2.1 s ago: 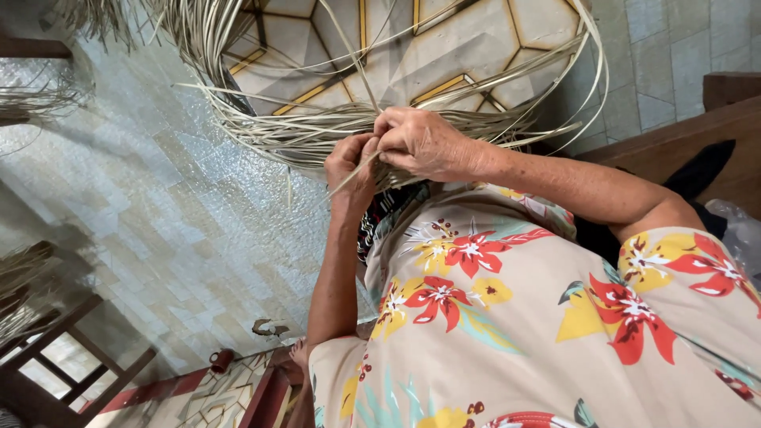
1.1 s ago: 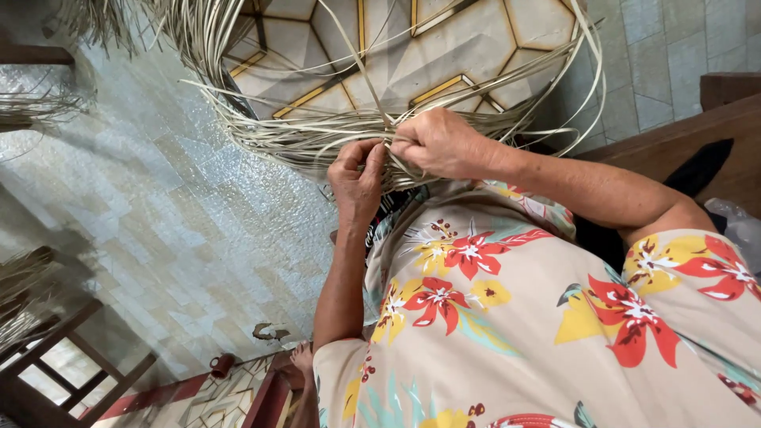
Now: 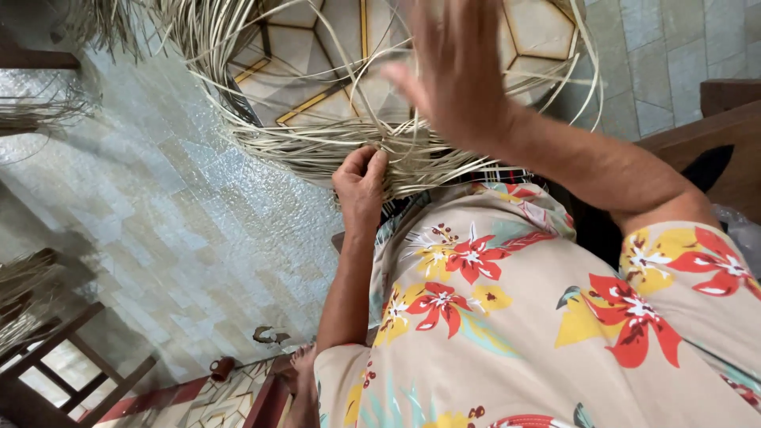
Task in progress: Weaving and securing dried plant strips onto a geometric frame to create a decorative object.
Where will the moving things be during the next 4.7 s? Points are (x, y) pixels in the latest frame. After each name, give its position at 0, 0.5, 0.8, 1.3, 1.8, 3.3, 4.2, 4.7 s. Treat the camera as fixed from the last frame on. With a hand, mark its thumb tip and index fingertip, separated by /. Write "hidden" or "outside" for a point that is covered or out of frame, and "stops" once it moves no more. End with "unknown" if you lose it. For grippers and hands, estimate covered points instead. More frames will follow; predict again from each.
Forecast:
woven bundle of dried plant strips: (398, 155) (394, 155) (392, 159) (389, 161) (388, 163) (387, 162) (386, 165) (384, 158)
left hand: (381, 149)/(382, 148) (384, 148)/(372, 143) (383, 146)/(373, 148) (377, 143)/(374, 142) (374, 141)/(374, 143) (367, 159)/(359, 154) (375, 153)/(374, 153) (376, 149)/(377, 150)
right hand: (381, 61)/outside (394, 149)/(392, 147) (388, 143)/(377, 143) (383, 146)/(379, 145) (379, 148)/(378, 148) (385, 140)/(361, 120) (375, 146)/(353, 142) (386, 167)/(386, 167)

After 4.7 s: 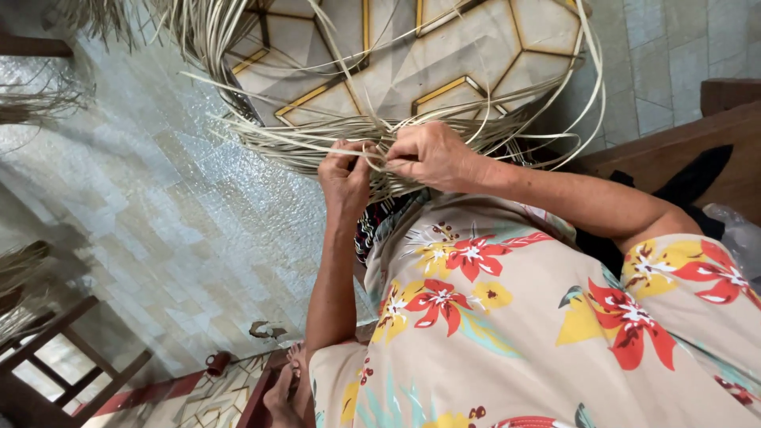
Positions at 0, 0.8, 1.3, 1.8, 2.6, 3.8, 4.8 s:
woven bundle of dried plant strips: (383, 155) (389, 155) (392, 158) (401, 159) (401, 154) (382, 159) (381, 158)
left hand: (375, 145)/(376, 146) (381, 147)/(381, 151) (380, 145)/(380, 155) (383, 148)/(381, 155) (385, 141)/(378, 145) (361, 134)/(360, 147) (329, 162)/(302, 153)
right hand: (385, 163)/(385, 164) (395, 156)/(410, 150) (394, 142)/(371, 143) (376, 50)/outside (386, 154)/(377, 157) (387, 144)/(371, 150) (394, 133)/(369, 130)

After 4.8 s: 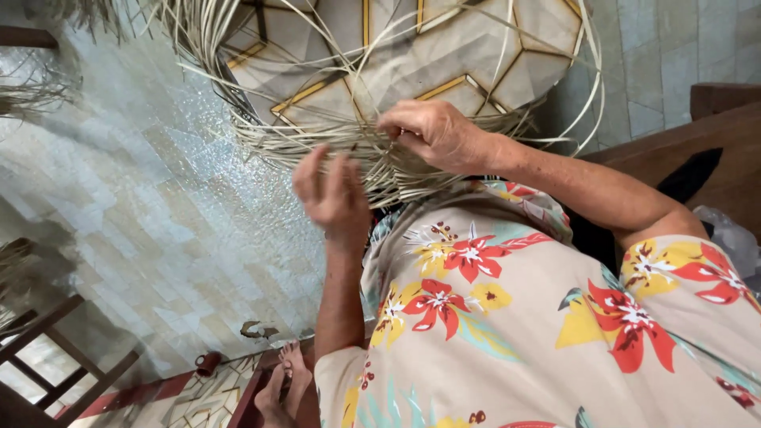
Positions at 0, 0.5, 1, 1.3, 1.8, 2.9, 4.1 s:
woven bundle of dried plant strips: (383, 157) (388, 162) (388, 163) (389, 165) (396, 154) (397, 156) (400, 164)
left hand: (330, 160)/(304, 150) (380, 150)/(378, 154) (382, 147)/(375, 147) (383, 147)/(385, 148) (382, 144)/(386, 143) (385, 143)/(388, 139) (384, 137)/(391, 140)
right hand: (397, 132)/(371, 128) (390, 146)/(379, 153) (376, 142)/(371, 140) (382, 145)/(379, 148) (400, 150)/(397, 156) (402, 164)/(403, 166) (398, 152)/(395, 147)

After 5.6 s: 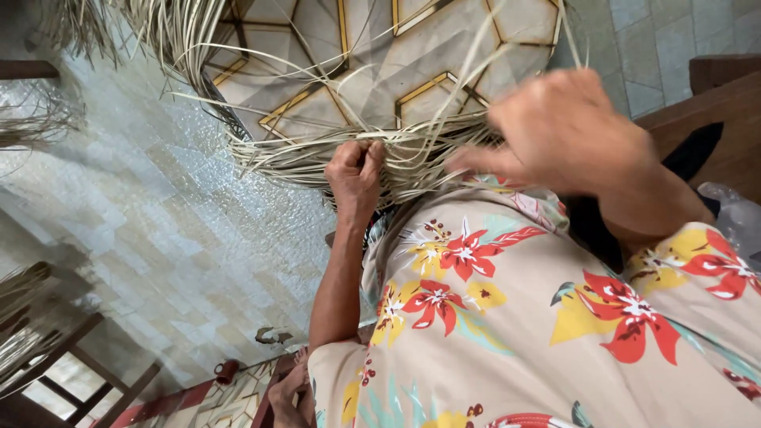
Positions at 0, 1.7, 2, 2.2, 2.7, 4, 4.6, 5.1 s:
thin dried plant strip: hidden hidden hidden (389, 34) (338, 138) (371, 135) (381, 122) (369, 107)
left hand: (378, 143)/(375, 157) (366, 144)/(363, 159) (364, 141)/(351, 148) (347, 172)/(368, 153) (235, 135)/(243, 154) (337, 161)/(346, 140) (360, 170)/(361, 176) (350, 170)/(349, 170)
right hand: (442, 157)/(510, 119) (366, 12)/(379, 24) unknown

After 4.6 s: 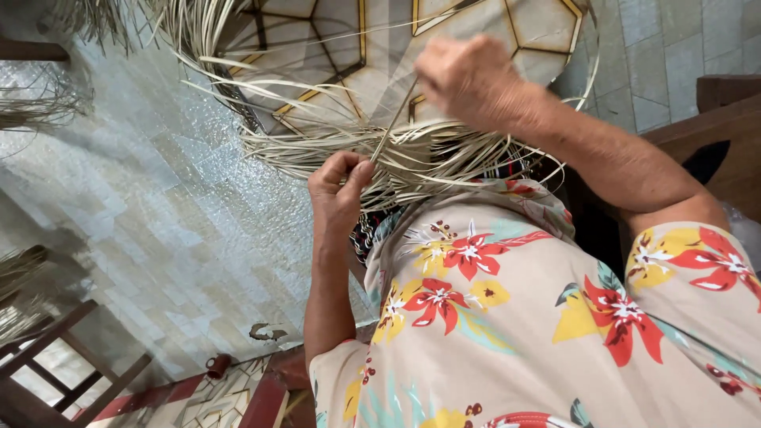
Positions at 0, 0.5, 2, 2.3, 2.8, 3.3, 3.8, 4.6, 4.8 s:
thin dried plant strip: (395, 117) (384, 101) (400, 86) (421, 78) hidden hidden hidden hidden hidden
left hand: (372, 162)/(373, 168) (361, 163)/(360, 163) (375, 153)/(380, 154) (377, 151)/(382, 150) (377, 151)/(380, 151) (373, 150)/(379, 151) (384, 155)/(383, 154) (379, 151)/(382, 161) (382, 154)/(382, 160)
right hand: (427, 82)/(435, 77) (473, 21)/(475, 31) (371, 153)/(376, 150) (384, 171)/(389, 164) (392, 164)/(401, 163) (397, 168)/(397, 174) (370, 146)/(403, 137) (396, 158)/(410, 154) (399, 167)/(420, 160)

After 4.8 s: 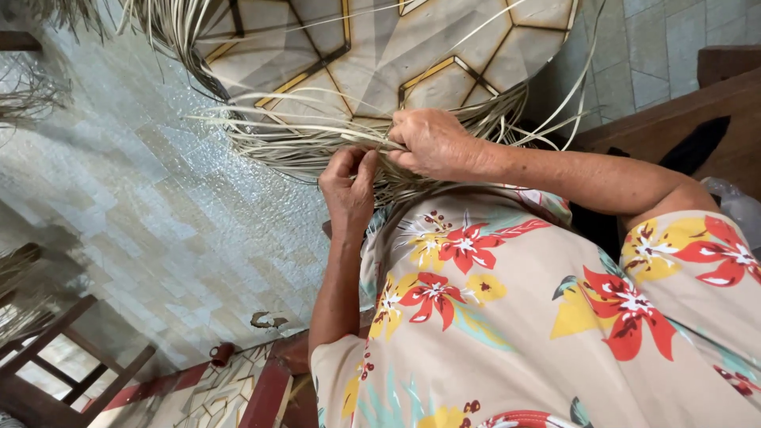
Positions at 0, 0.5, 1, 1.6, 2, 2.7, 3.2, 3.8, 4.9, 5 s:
woven bundle of dried plant strips: (383, 155) (388, 162) (384, 153) (392, 154) (386, 149) (383, 152) (363, 166) stops
thin dried plant strip: hidden hidden hidden hidden hidden (302, 28) (323, 79) (353, 154) (358, 89) (354, 91)
left hand: (370, 147)/(370, 153) (374, 147)/(370, 157) (365, 133)/(369, 161) (368, 132)/(368, 142) (244, 117)/(251, 131) (349, 138)/(350, 164) (371, 167)/(370, 156) (317, 122)/(319, 125) (342, 151)/(346, 129) (359, 150)/(362, 133)
right hand: (389, 159)/(410, 151) (380, 151)/(362, 158) (396, 168)/(406, 162) (418, 170)/(423, 169) (414, 170)/(420, 170) (347, 16)/(358, 12) unknown

